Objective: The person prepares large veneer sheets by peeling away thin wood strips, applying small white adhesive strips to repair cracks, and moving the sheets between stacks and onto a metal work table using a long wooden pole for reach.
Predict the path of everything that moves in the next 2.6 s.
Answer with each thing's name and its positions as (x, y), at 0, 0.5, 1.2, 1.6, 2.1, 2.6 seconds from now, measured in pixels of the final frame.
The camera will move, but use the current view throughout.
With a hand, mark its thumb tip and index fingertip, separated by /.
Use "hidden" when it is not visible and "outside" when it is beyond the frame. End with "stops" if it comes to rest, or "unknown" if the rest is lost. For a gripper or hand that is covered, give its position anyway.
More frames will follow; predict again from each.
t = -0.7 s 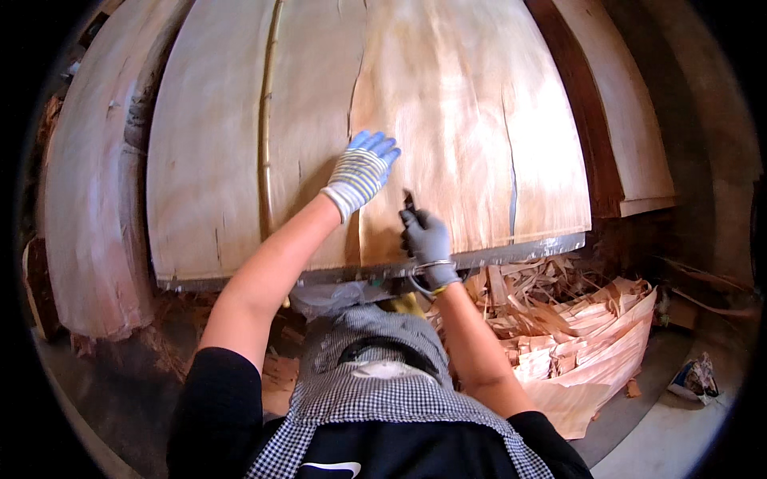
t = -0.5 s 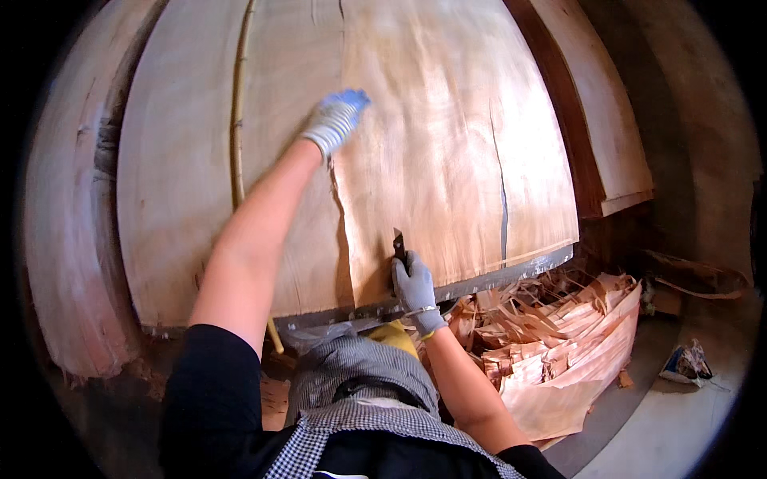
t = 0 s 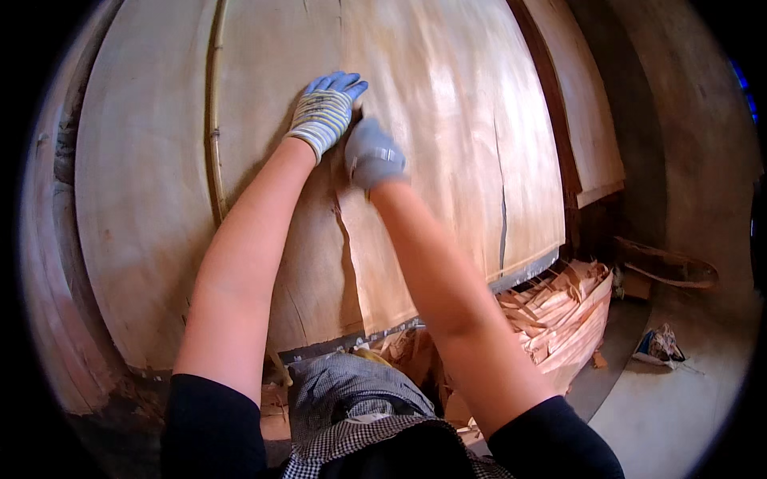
small black utility knife: (357, 117) (384, 170) (418, 236) (486, 272) (458, 168) (454, 129)
left hand: (345, 101)/(358, 83) (358, 112)/(357, 78) (355, 126)/(358, 80) (371, 139)/(368, 110) (364, 195)/(361, 186) (375, 187)/(369, 184)
right hand: (360, 142)/(365, 144) (412, 370)/(416, 359) (422, 257)/(428, 251) (483, 282)/(488, 277) (456, 181)/(464, 180) (444, 145)/(458, 144)

